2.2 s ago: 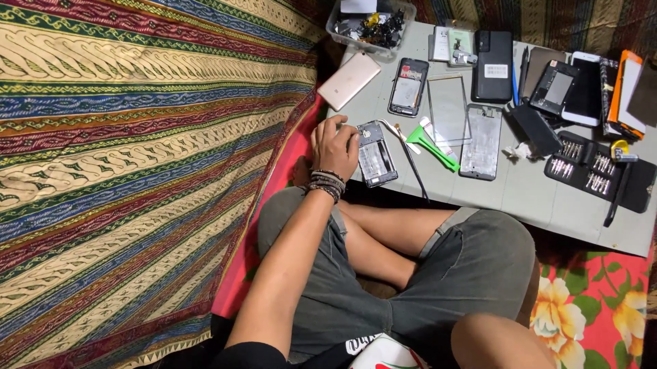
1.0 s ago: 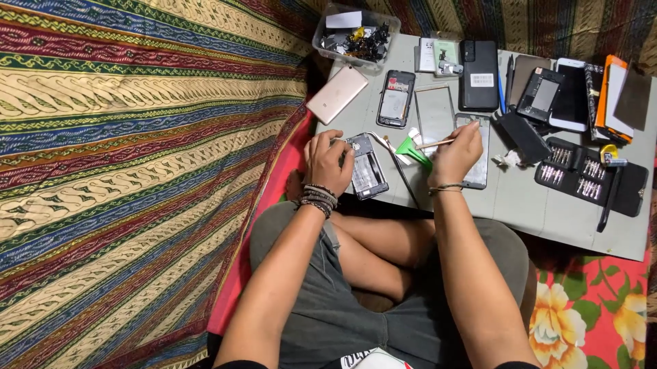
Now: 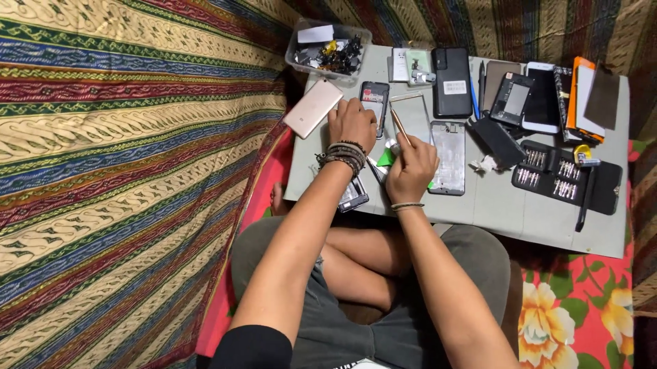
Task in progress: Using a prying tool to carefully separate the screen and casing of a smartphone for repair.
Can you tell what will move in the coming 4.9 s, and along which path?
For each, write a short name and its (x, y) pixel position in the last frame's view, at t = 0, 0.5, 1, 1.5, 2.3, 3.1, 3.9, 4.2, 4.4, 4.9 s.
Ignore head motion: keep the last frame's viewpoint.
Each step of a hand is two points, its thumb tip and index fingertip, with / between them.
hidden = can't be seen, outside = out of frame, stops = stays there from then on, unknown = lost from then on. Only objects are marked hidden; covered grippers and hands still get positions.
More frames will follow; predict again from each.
copper-colored precision screwdriver: (402, 130) (400, 126) (401, 126) (399, 126) (398, 127) (372, 144) (359, 147) (355, 145) stops
opened gray phone with empty battery bay: (351, 190) (351, 190) (351, 190) (351, 190) (351, 190) (336, 181) stops
left hand: (372, 123)/(371, 124) (372, 122)/(371, 124) (369, 122)/(368, 125) (364, 124)/(366, 125) (363, 128)/(365, 125) (329, 173)/(317, 151) (333, 169)/(330, 149) stops
right hand: (405, 146)/(396, 133) (405, 149)/(395, 132) (404, 150)/(395, 133) (404, 149)/(394, 133) (401, 148)/(393, 134) (380, 152)/(374, 146) (363, 147)/(354, 141) (361, 145)/(352, 139) stops

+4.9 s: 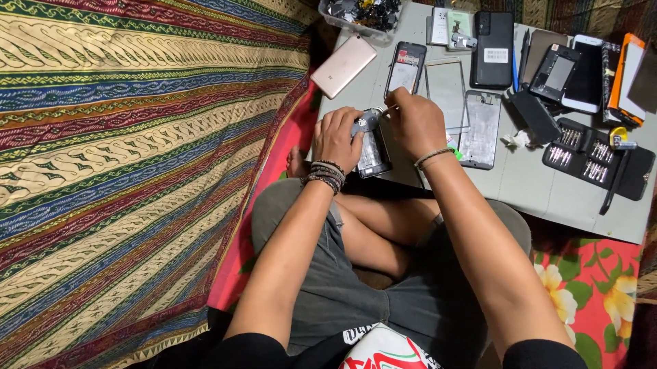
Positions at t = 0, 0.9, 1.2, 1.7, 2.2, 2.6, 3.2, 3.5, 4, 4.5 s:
copper-colored precision screwdriver: (391, 109) (389, 108) (390, 109) (390, 106) (382, 107) (377, 106) hidden hidden hidden hidden
right hand: (392, 111)/(391, 104) (397, 109)/(395, 102) (397, 108)/(395, 102) (395, 108)/(393, 102) (390, 111)/(386, 106) (385, 101)/(389, 103) (379, 99)/(376, 94) (380, 100)/(377, 96) (382, 98)/(377, 96) (385, 99)/(382, 94)

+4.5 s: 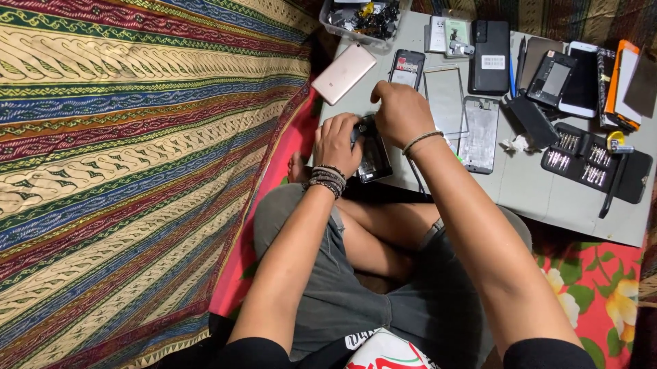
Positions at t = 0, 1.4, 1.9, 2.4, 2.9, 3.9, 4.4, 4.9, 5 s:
copper-colored precision screwdriver: hidden (381, 111) (386, 111) (391, 109) (396, 113) (392, 128) (436, 96) (443, 90) (440, 90)
opened gray phone with empty battery bay: (371, 150) (371, 149) (372, 150) (371, 150) (372, 149) (374, 149) (375, 148) (385, 151) (385, 151)
left hand: (362, 139)/(359, 121) (361, 140)/(360, 121) (362, 140)/(360, 122) (363, 140)/(361, 122) (364, 139)/(361, 122) (365, 133)/(364, 132) (366, 131)/(356, 139) (388, 108)/(385, 106) (398, 100)/(396, 97)
right hand: (383, 106)/(380, 100) (385, 110)/(385, 103) (387, 112)/(387, 103) (394, 113)/(392, 105) (400, 115)/(399, 106) (399, 126)/(396, 118) (430, 118)/(427, 102) (426, 116)/(434, 93) (423, 117)/(432, 94)

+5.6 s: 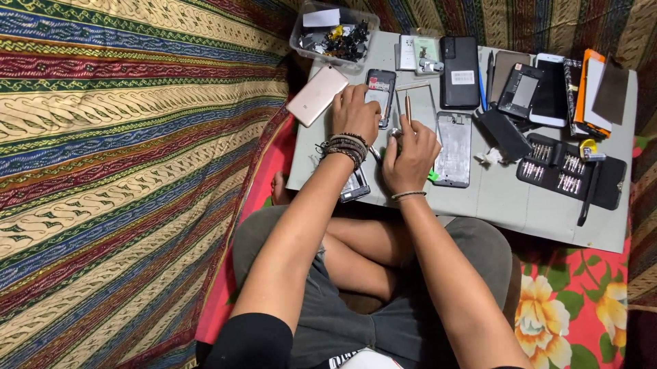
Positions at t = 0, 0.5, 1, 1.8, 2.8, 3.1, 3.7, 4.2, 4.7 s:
copper-colored precision screwdriver: (409, 111) (407, 110) (405, 110) (401, 111) (401, 110) (400, 110) (401, 110) (391, 125) (382, 117)
opened gray phone with empty battery bay: (354, 181) (354, 181) (354, 181) (354, 181) (341, 173) (341, 173) (337, 173) stops
left hand: (379, 115)/(375, 113) (380, 114)/(375, 113) (376, 115)/(373, 112) (332, 161)/(319, 136) (335, 164)/(328, 137) (333, 164)/(328, 137) (331, 159)/(330, 135) (336, 158)/(329, 134) (338, 157)/(329, 135)
right hand: (391, 136)/(400, 115) (391, 135)/(399, 115) (390, 136)/(399, 116) (387, 137)/(394, 116) (386, 137)/(394, 116) (386, 137)/(393, 116) (386, 137)/(393, 116) (394, 135)/(387, 122) (376, 118)/(377, 107)

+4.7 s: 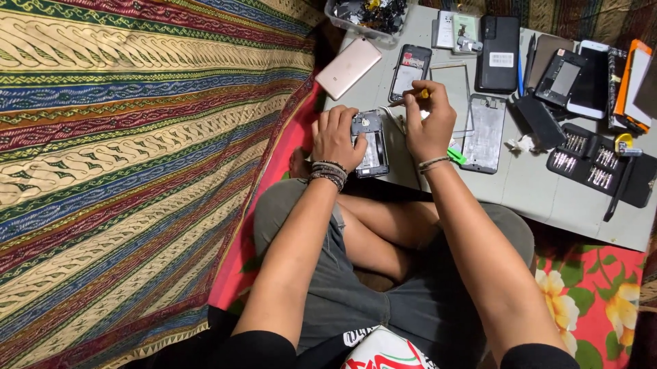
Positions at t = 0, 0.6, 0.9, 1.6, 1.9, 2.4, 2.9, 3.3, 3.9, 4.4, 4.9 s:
copper-colored precision screwdriver: (417, 95) (397, 102) (396, 101) (394, 102) (386, 105) (386, 105) (387, 105) (389, 104) hidden hidden hidden
right hand: (411, 96)/(413, 84) (404, 97)/(406, 88) (403, 96)/(405, 88) (400, 95)/(403, 90) (388, 97)/(395, 94) (386, 94)/(386, 92) (395, 97)/(392, 92) (398, 99)/(395, 92) (387, 97)/(384, 97) (386, 102)/(385, 93) (390, 99)/(387, 92)

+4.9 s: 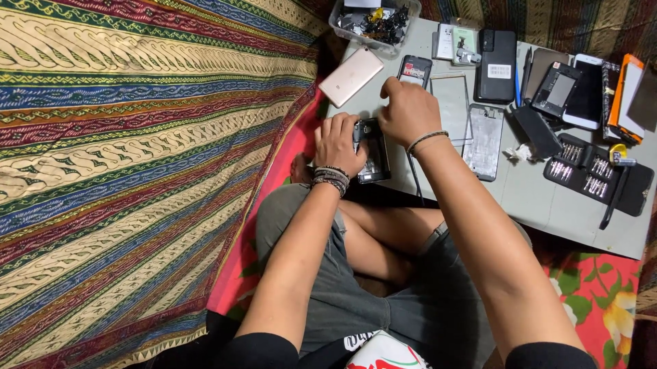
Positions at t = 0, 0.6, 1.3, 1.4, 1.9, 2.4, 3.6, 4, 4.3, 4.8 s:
copper-colored precision screwdriver: hidden hidden (400, 108) (400, 109) (402, 120) (426, 115) (440, 98) (442, 96) (438, 98) (421, 99)
left hand: (362, 144)/(358, 120) (362, 145)/(358, 119) (366, 143)/(359, 119) (366, 143)/(359, 119) (368, 131)/(367, 123) (365, 130)/(362, 134) (402, 102)/(402, 105) (401, 100)/(401, 102) (380, 108)/(381, 107) (352, 145)/(333, 115)
right hand: (389, 105)/(387, 99) (390, 107)/(388, 98) (409, 110)/(405, 103) (412, 110)/(407, 103) (408, 121)/(406, 113) (424, 114)/(420, 107) (426, 120)/(431, 105) (428, 119)/(432, 104) (426, 121)/(429, 105) (422, 115)/(416, 104)

